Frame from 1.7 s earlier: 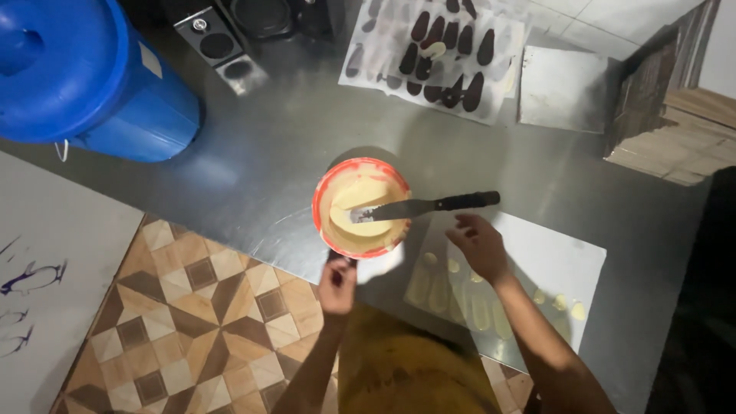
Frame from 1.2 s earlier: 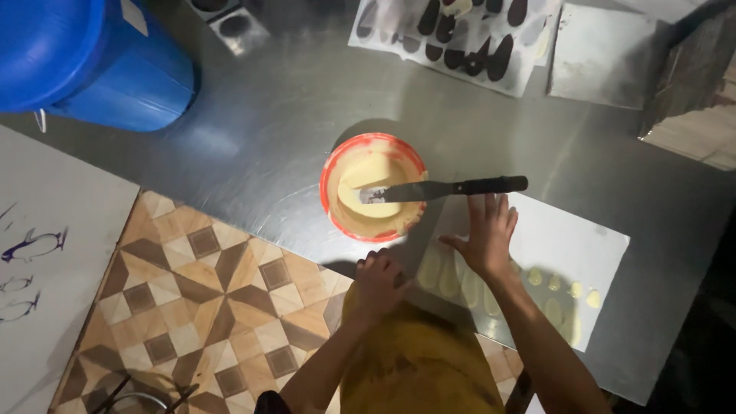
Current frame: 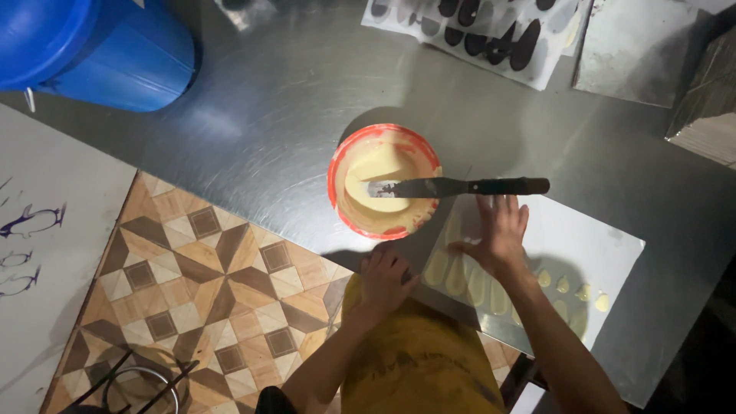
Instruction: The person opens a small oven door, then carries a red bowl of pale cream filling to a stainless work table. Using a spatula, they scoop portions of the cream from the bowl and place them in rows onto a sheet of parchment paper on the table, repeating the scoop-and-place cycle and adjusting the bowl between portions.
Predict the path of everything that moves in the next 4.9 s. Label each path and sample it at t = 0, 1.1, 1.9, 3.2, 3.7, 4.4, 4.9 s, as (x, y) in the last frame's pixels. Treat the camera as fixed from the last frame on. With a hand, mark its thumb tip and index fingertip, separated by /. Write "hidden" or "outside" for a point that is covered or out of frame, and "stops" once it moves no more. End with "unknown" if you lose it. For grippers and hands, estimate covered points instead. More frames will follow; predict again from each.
right hand: (451, 247)/(483, 188) (470, 249)/(490, 189) (498, 270)/(518, 213) (514, 251)/(538, 197) (529, 280)/(553, 224) (523, 246)/(549, 192) (543, 288)/(564, 232)

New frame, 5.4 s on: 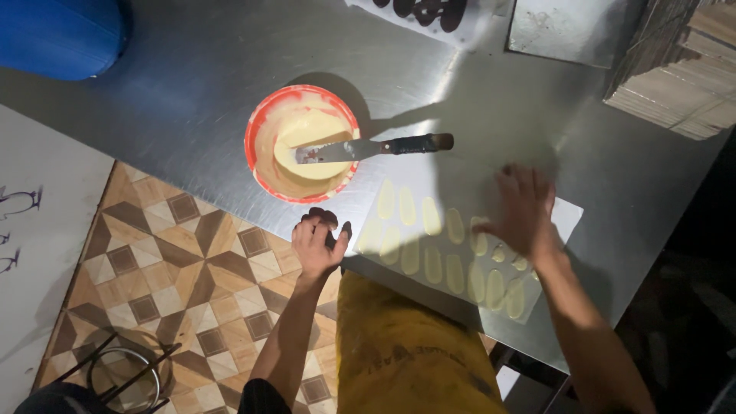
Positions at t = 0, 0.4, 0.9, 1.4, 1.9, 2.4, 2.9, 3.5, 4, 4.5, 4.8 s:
right hand: (473, 231)/(498, 173) (476, 247)/(496, 189) (485, 237)/(515, 180) (497, 251)/(519, 199) (496, 251)/(524, 199) (495, 227)/(519, 179) (518, 269)/(548, 221) (522, 239)/(551, 188) (535, 270)/(571, 221) (544, 249)/(583, 199) (524, 248)/(558, 213)

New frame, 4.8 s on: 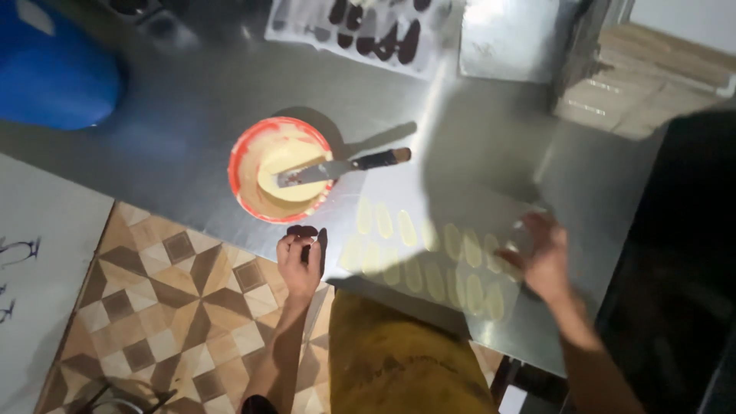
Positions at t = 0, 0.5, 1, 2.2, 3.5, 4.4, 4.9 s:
red bowl of cream: (281, 169) (279, 176) (290, 176) (342, 113) (370, 144) (380, 125) (373, 123)
black-handled metal spatula: (343, 168) (343, 168) (359, 170) (482, 217) (463, 201) (470, 244) (521, 234)
left hand: (318, 247)/(311, 242) (240, 216)/(253, 213) (277, 204)/(276, 207) (322, 150)/(318, 157) (344, 174)/(336, 181) (351, 155)/(346, 165) (347, 155)/(341, 165)
right hand: (498, 253)/(523, 217) (340, 193)/(357, 192) (352, 179)/(356, 156) (467, 209)/(468, 204) (450, 186)/(455, 181) (452, 228)/(453, 222) (498, 218)/(502, 212)

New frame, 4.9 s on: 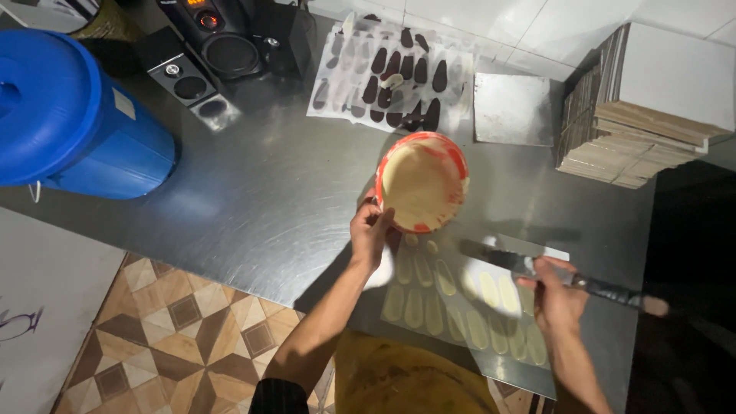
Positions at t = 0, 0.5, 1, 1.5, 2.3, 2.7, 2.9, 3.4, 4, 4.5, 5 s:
red bowl of cream: (422, 182) (462, 202) (461, 191) (461, 193) (492, 207) (492, 198) (493, 199) (490, 197) (520, 211) (523, 204) (520, 205)
black-handled metal spatula: (561, 276) (556, 260) (556, 292) (553, 295) (595, 282) (575, 301) (568, 303) (606, 304) (618, 294) (593, 307) (601, 313)
left hand: (391, 210)/(386, 219) (424, 223)/(422, 221) (427, 213)/(421, 198) (425, 215)/(421, 199) (453, 226)/(448, 208) (454, 217)/(443, 196) (454, 218)/(450, 211) (454, 217)/(451, 203) (480, 228)/(472, 211) (483, 221)/(477, 223) (480, 221)/(477, 215)
right hand: (536, 261)/(539, 256) (537, 249)/(542, 245) (539, 280)/(541, 276) (530, 283)/(530, 278) (581, 272)/(584, 268) (557, 289)/(560, 284) (546, 291)/(547, 285) (588, 290)/(589, 287) (604, 282)/(607, 277) (576, 296)/(577, 291) (585, 299)/(586, 295)

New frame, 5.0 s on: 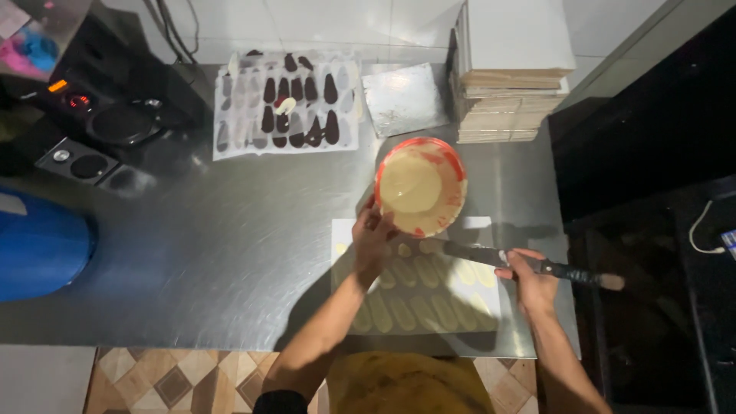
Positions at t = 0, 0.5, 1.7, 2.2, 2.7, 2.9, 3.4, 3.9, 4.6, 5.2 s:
red bowl of cream: (420, 187) (436, 202) hidden hidden hidden outside (421, 303) (421, 231) (419, 204) (415, 214)
black-handled metal spatula: (527, 265) (531, 257) hidden hidden outside outside (493, 404) (533, 288) (526, 262) (521, 241)
left hand: (388, 213)/(386, 209) (395, 233)/(395, 223) unknown
right hand: (509, 256)/(511, 252) (523, 252)/(525, 248) unknown

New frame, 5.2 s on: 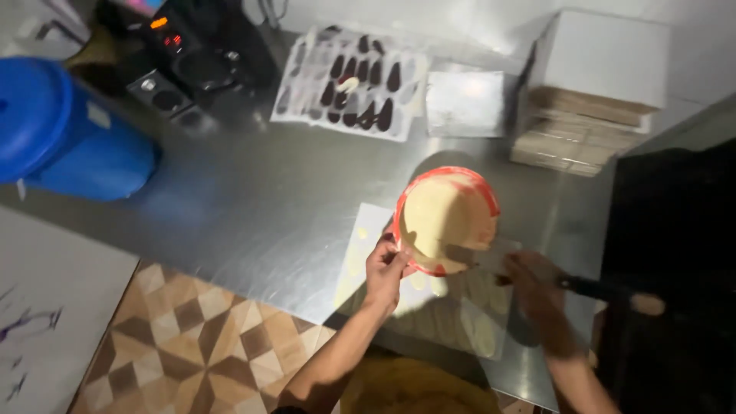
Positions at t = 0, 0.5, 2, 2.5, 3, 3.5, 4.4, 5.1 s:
red bowl of cream: (446, 221) (464, 204) (461, 198) (489, 204) (494, 199) (490, 198) (518, 200) (481, 192)
black-handled metal spatula: (552, 279) (571, 277) (616, 301) (609, 292) (583, 315) (630, 321) (617, 329) (586, 310)
left hand: (410, 253)/(405, 256) (423, 232)/(417, 236) (424, 225)/(419, 231) (448, 227)/(441, 235) (452, 221)/(447, 227) (451, 220)/(444, 226) (475, 221)/(468, 230) (441, 218)/(435, 224)
right hand: (519, 261)/(519, 259) (561, 269)/(565, 268) (575, 277)/(578, 274) (587, 277)/(587, 274) (549, 295)/(547, 291) (579, 297)/(582, 292) (595, 311)/(596, 306) (586, 305)/(588, 303)

